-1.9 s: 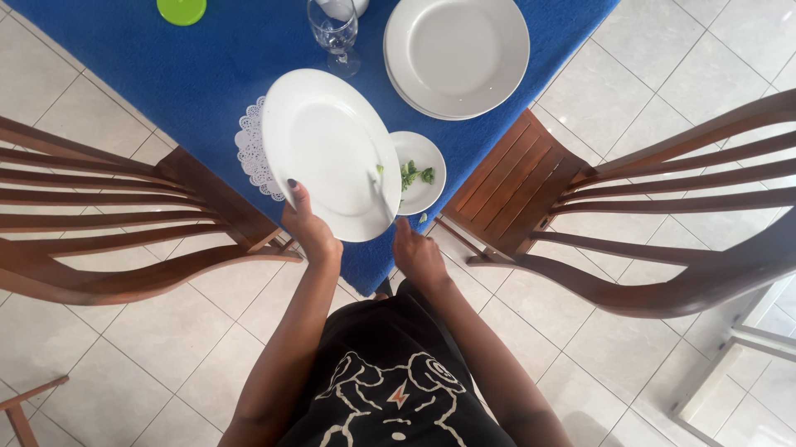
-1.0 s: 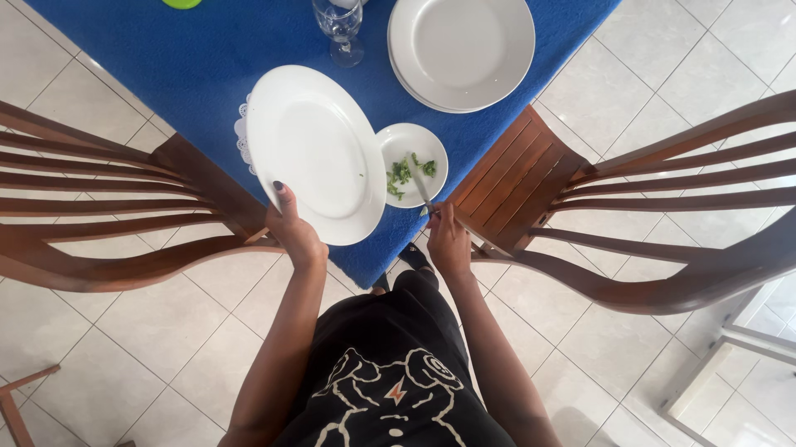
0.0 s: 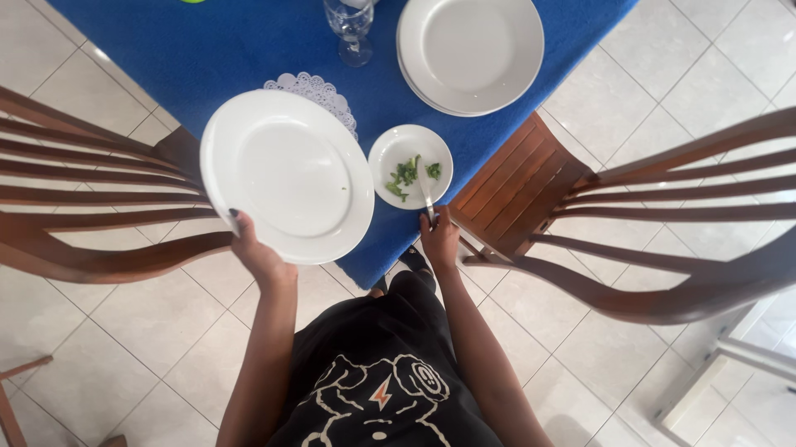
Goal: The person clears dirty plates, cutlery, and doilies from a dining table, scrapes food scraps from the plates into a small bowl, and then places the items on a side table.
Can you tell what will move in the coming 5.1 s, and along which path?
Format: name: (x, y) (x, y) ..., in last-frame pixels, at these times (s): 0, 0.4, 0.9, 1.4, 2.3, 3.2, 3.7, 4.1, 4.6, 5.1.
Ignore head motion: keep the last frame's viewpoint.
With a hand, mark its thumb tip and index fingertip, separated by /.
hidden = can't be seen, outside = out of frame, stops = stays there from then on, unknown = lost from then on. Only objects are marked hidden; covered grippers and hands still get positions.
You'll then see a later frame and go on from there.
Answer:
large round white dinner plate: (287, 176) (251, 210) (262, 228) (253, 254) (422, 199) (444, 180) (473, 108) (475, 88) (474, 76) (473, 90)
silver table knife: (425, 194) (458, 192) (413, 150) (336, 113) outside outside stops
left hand: (237, 214)/(246, 201) (199, 258)/(215, 234) (201, 283)/(215, 257) (192, 306)/(207, 280) (352, 214)/(367, 205) (385, 201)/(393, 194) (411, 120)/(418, 123) (415, 102)/(421, 114) (420, 93)/(425, 101) (415, 102)/(423, 113)
right hand: (420, 215)/(432, 212) (446, 217)/(451, 221) (414, 179)/(417, 177) (363, 133)/(366, 126) (603, 41)/(605, 23) (601, 14)/(607, 9) (537, 110)/(544, 120) (516, 106)/(557, 79) (526, 112)/(531, 108) (563, 107)/(570, 97)

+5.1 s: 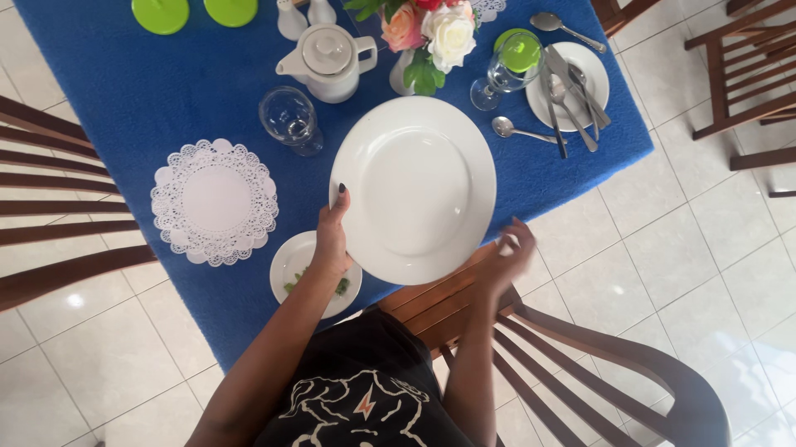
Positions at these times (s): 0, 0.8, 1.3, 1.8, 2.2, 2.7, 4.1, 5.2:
large round white dinner plate: (413, 190) (420, 219) (417, 215) (414, 207) (410, 204) (405, 216) outside outside
left hand: (344, 190)/(362, 194) (365, 210)/(358, 222) (364, 209)/(342, 223) (360, 207)/(338, 222) (356, 207)/(331, 216) (349, 192)/(339, 197) outside outside
right hand: (499, 231)/(508, 224) (484, 234)/(486, 250) (477, 227)/(483, 244) (472, 218)/(483, 236) (468, 217)/(484, 231) (459, 218)/(464, 217) outside/(267, 432) outside

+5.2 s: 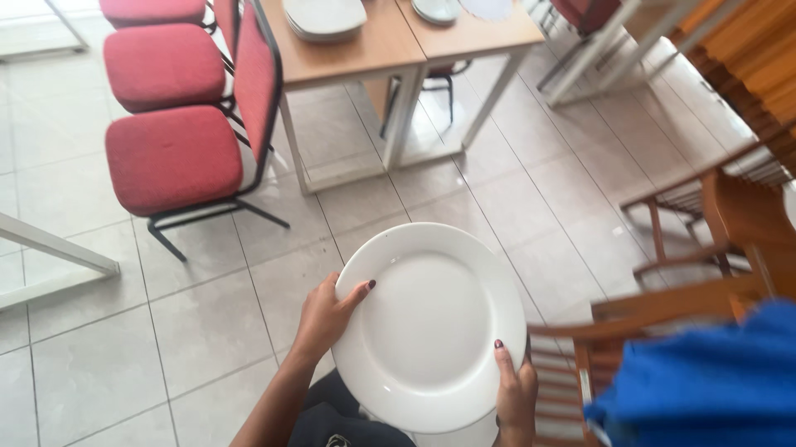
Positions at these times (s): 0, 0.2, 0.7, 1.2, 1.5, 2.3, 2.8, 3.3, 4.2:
large round white dinner plate: (429, 325) (427, 298) (432, 251) (415, 256) (381, 271) (300, 371) (293, 332) (309, 285) (312, 259)
stack of small white saucers: (437, 9) (437, 9) (437, 9) (437, 9) (437, 9) (437, 9) (319, 218) (383, 186) (429, 196)
left hand: (373, 283)/(357, 289) (367, 265)/(352, 272) (374, 237)/(362, 245) (367, 264)/(357, 270) (338, 289)/(328, 290) (268, 408)/(257, 414) (263, 367)/(252, 372) (279, 316)/(267, 320) (287, 289)/(272, 304)
right hand: (503, 345)/(500, 343) (498, 311)/(493, 317) (489, 249)/(492, 249) (456, 242)/(465, 235) (421, 257)/(429, 244) (340, 317)/(353, 306) (358, 227)/(379, 225) (417, 205)/(428, 204) (458, 216)/(467, 217)

